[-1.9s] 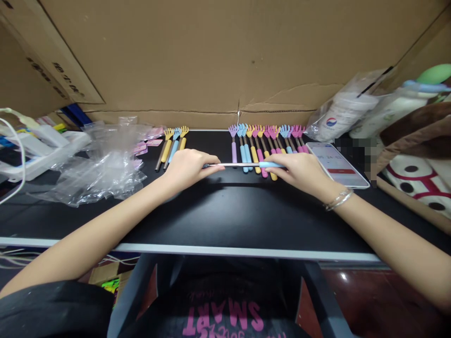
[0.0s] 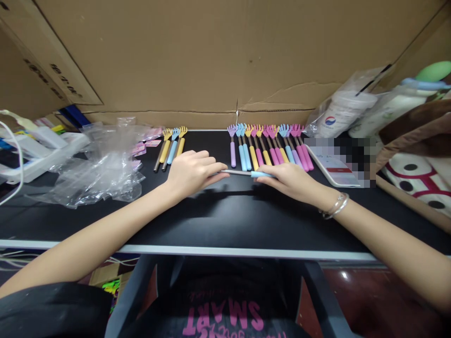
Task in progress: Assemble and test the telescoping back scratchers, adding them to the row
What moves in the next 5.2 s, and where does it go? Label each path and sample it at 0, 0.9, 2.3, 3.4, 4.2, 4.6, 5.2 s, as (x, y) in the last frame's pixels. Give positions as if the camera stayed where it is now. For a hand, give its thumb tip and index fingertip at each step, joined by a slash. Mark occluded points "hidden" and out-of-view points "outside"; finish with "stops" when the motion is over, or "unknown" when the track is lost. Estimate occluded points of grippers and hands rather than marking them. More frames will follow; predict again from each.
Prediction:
left hand: (229, 174)/(222, 168) (230, 181)/(225, 187) (227, 175)/(225, 171) (224, 174)/(219, 181) (225, 174)/(218, 174) (225, 174)/(221, 174) (229, 179)/(225, 187)
right hand: (257, 179)/(256, 178) (257, 181)/(258, 175) (257, 183)/(257, 186) (265, 172)/(271, 169) (262, 177)/(264, 174) (262, 176)/(266, 171) (264, 174)/(269, 169)

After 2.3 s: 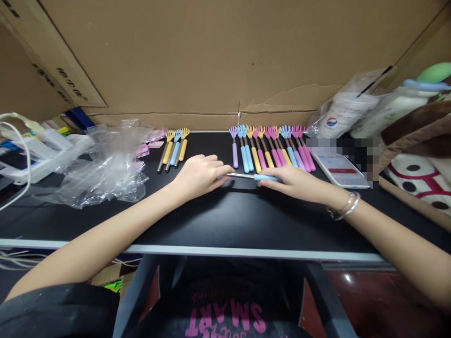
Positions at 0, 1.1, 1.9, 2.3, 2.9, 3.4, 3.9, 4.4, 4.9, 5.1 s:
left hand: (230, 176)/(228, 172) (226, 175)/(222, 182) (227, 175)/(220, 175) (228, 175)/(223, 175) (231, 180)/(228, 188) (229, 178)/(224, 177) (230, 176)/(225, 174) (234, 181)/(230, 190) (230, 177)/(224, 179) (230, 179)/(222, 179)
right hand: (260, 183)/(260, 186) (268, 173)/(273, 170) (264, 178)/(266, 175) (264, 177)/(269, 172) (266, 175)/(272, 170) (260, 181)/(264, 180) (261, 180)/(264, 176) (265, 175)/(272, 171) (260, 180)/(265, 175) (259, 182)/(264, 182)

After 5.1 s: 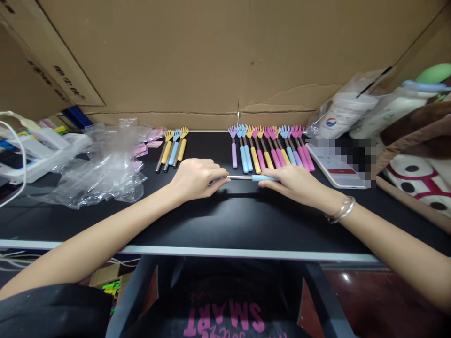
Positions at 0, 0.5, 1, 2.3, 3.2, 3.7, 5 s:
left hand: (229, 179)/(221, 179) (229, 180)/(226, 185) (232, 183)/(227, 192) (234, 184)/(231, 194) (230, 180)/(223, 179) (232, 183)/(231, 184) (231, 180)/(225, 175)
right hand: (258, 183)/(263, 183) (261, 180)/(267, 177) (264, 178)/(269, 173) (264, 179)/(269, 173) (259, 183)/(261, 180) (261, 181)/(267, 177) (259, 184)/(262, 183)

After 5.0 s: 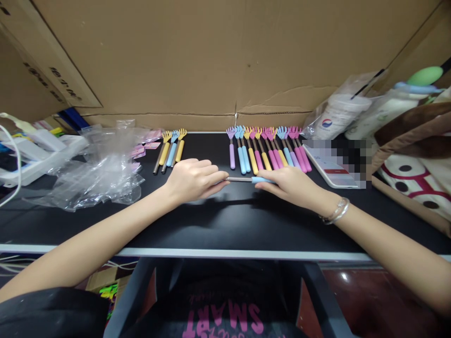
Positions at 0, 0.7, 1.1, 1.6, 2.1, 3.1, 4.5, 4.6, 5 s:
left hand: (228, 181)/(222, 176) (231, 185)/(228, 192) (228, 181)/(222, 179) (228, 182)/(221, 179) (230, 183)/(226, 181) (225, 177)/(220, 178) (226, 176)/(219, 176) (226, 177)/(222, 177) (229, 181)/(228, 184)
right hand: (255, 185)/(259, 183) (259, 181)/(267, 175) (256, 184)/(261, 177) (252, 188)/(259, 193) (254, 186)/(261, 179) (257, 182)/(257, 177) (264, 178)/(265, 185) (263, 175)/(262, 178) (258, 181)/(258, 175)

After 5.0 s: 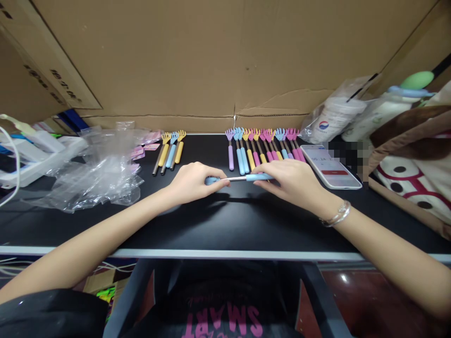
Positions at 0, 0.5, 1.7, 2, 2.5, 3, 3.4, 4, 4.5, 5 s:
left hand: (228, 182)/(226, 185) (228, 182)/(224, 181) (232, 186)/(224, 181) (225, 179)/(221, 181) (222, 178)/(217, 179) (225, 179)/(216, 176) (227, 180)/(218, 179) (229, 185)/(225, 188) (224, 183)/(226, 184) (226, 184)/(227, 181)
right hand: (256, 182)/(256, 176) (256, 184)/(258, 178) (253, 185)/(253, 188) (259, 184)/(256, 184) (262, 182)/(260, 183) (264, 179)/(259, 182) (262, 179)/(258, 182) (260, 173)/(258, 175) (252, 186)/(252, 180) (255, 184)/(253, 181)

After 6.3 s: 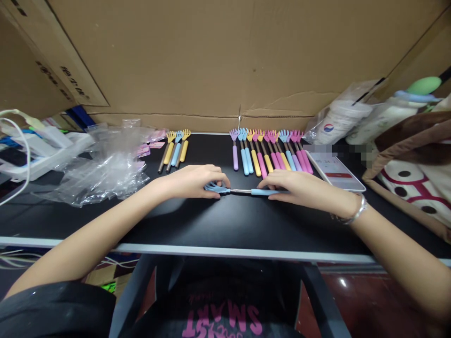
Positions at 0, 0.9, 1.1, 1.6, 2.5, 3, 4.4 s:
left hand: (219, 195)/(227, 188) (211, 202)/(219, 187) (211, 206)/(218, 188) (210, 202)/(216, 186) stops
right hand: (270, 197)/(262, 192) (282, 196)/(280, 192) (282, 197)/(280, 192) (280, 196)/(282, 190) stops

